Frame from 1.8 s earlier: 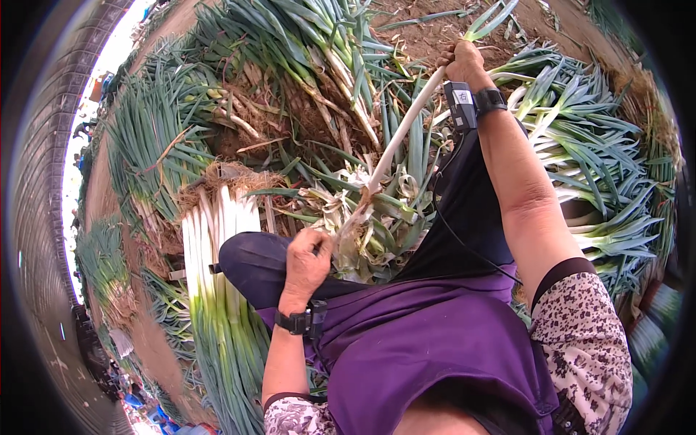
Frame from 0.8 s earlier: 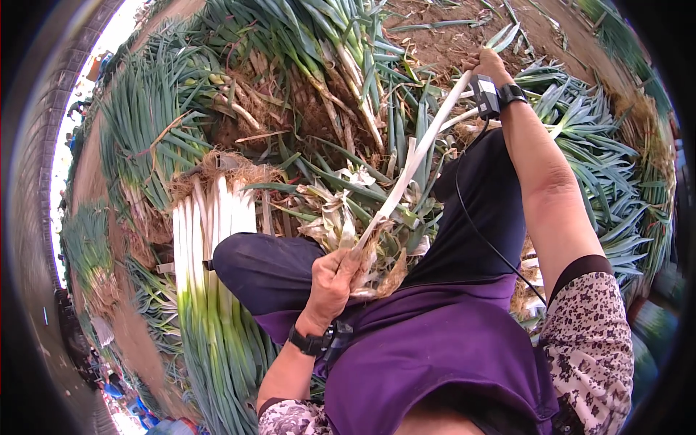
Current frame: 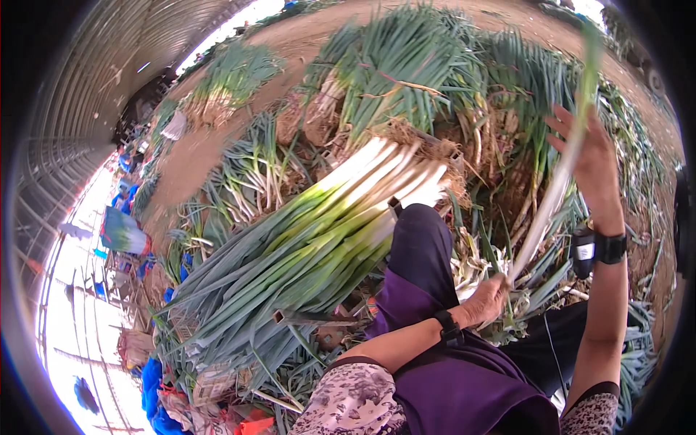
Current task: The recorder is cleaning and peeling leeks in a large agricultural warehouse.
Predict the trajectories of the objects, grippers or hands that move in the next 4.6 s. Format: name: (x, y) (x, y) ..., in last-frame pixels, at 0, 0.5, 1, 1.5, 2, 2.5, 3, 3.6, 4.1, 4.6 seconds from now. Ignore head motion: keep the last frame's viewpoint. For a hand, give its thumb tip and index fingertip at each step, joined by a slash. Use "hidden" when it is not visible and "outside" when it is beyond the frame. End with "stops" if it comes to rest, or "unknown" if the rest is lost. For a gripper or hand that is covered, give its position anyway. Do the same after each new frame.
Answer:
slender white leek: (563, 174) (282, 102) hidden hidden hidden hidden hidden hidden hidden hidden
thin curved leek: hidden hidden (535, 181) (513, 178) (481, 220) (522, 199) (518, 172) (554, 208) (554, 207) (564, 225)
left hand: (509, 288)/(506, 285) (308, 117)/(312, 121) (532, 261)/(531, 255) (528, 242)/(524, 237) (499, 205)/(499, 212) (547, 190)/(549, 195) (542, 157)/(546, 165) (557, 241)/(553, 235) (556, 252)/(554, 244) (545, 240)/(548, 243)
right hand: (585, 112)/(575, 95) (477, 243)/(475, 249) (525, 235)/(529, 234) (517, 227)/(518, 227) (484, 310)/(483, 309) (537, 209)/(536, 213) (539, 258)/(540, 265) (579, 216)/(580, 220) (588, 222)/(589, 221) (593, 218)/(587, 218)

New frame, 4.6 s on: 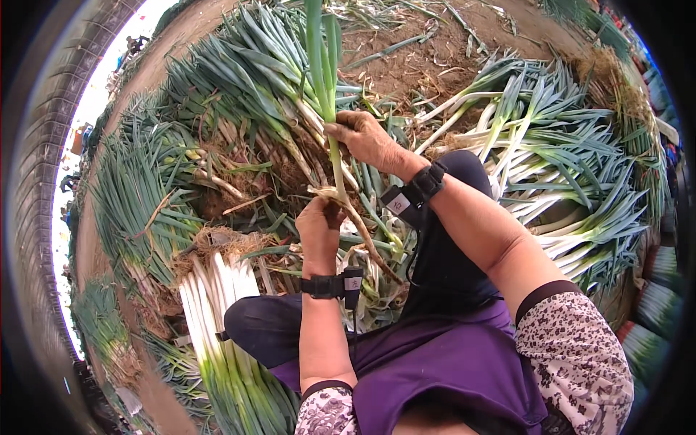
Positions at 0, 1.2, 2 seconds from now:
thin curved leek: (334, 147) (372, 122) (374, 151)
left hand: (325, 197)/(331, 195) (371, 201)/(366, 197) (361, 209)/(365, 211)
right hand: (325, 129)/(325, 133) (362, 85)/(366, 92) (357, 94)/(366, 102)

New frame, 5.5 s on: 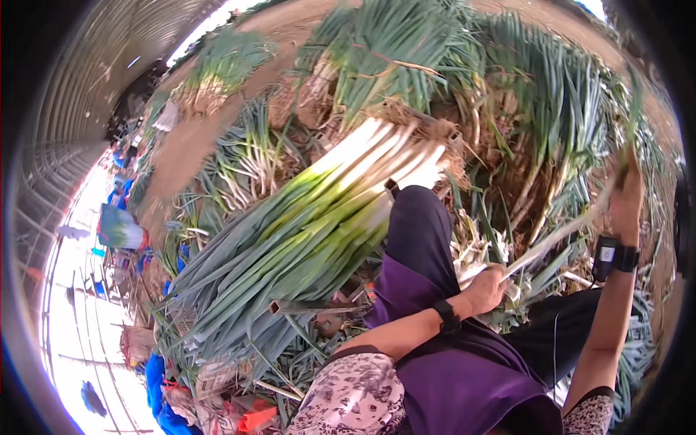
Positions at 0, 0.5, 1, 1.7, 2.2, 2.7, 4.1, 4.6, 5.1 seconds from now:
thin curved leek: (582, 220) (250, 86) hidden hidden hidden hidden hidden hidden hidden
thick broad-leaved leek: hidden hidden (556, 180) (549, 187) (538, 227) (527, 212) (552, 193) (573, 198) (567, 176)
left hand: (507, 280)/(503, 265) (232, 129)/(231, 118) (535, 222)/(530, 231) (534, 192)/(532, 198) (517, 201)/(514, 209) (525, 185)/(526, 195) (555, 185)/(556, 185) (579, 196)/(578, 194) (587, 155)/(582, 169)
right hand: (629, 177)/(622, 171) (533, 180)/(529, 184) (527, 238)/(531, 245) (520, 255)/(520, 259) (507, 284)/(509, 292) (503, 295)/(508, 307) (563, 193)/(553, 200) (580, 200)/(573, 207) (581, 178)/(568, 184)

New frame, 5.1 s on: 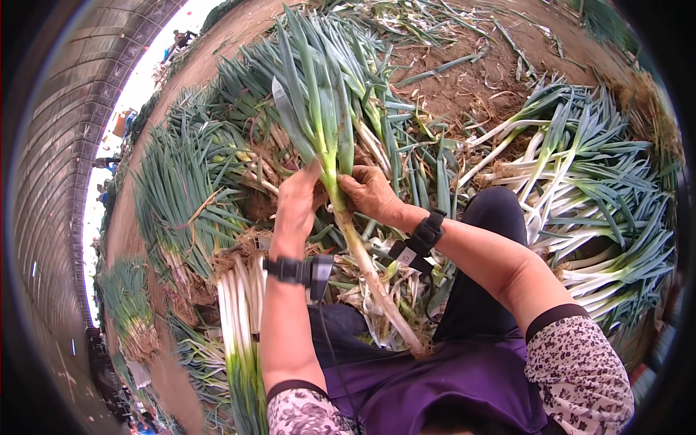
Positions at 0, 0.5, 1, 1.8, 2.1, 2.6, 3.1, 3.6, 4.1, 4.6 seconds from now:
thick broad-leaved leek: (332, 185) (302, 181) (380, 163) (387, 174) (397, 167) (403, 186) (407, 186) (400, 186) (404, 169) (406, 169)
left hand: (315, 158)/(331, 167) (280, 160)/(296, 149) (377, 179)/(384, 175) (383, 198)/(377, 198) (380, 250)/(382, 256) (387, 199)/(390, 197) (395, 199)/(402, 196) (393, 260)/(388, 265) (399, 278)/(389, 275) (373, 242)/(370, 247)
right hand: (338, 175)/(338, 190) (363, 212)/(385, 214) (360, 143)/(362, 144) (370, 144)/(374, 149) (383, 131)/(384, 136) (387, 122)/(375, 130) (396, 112)/(383, 132) (383, 117)/(374, 127) (391, 107)/(388, 125) (397, 103)/(393, 123)

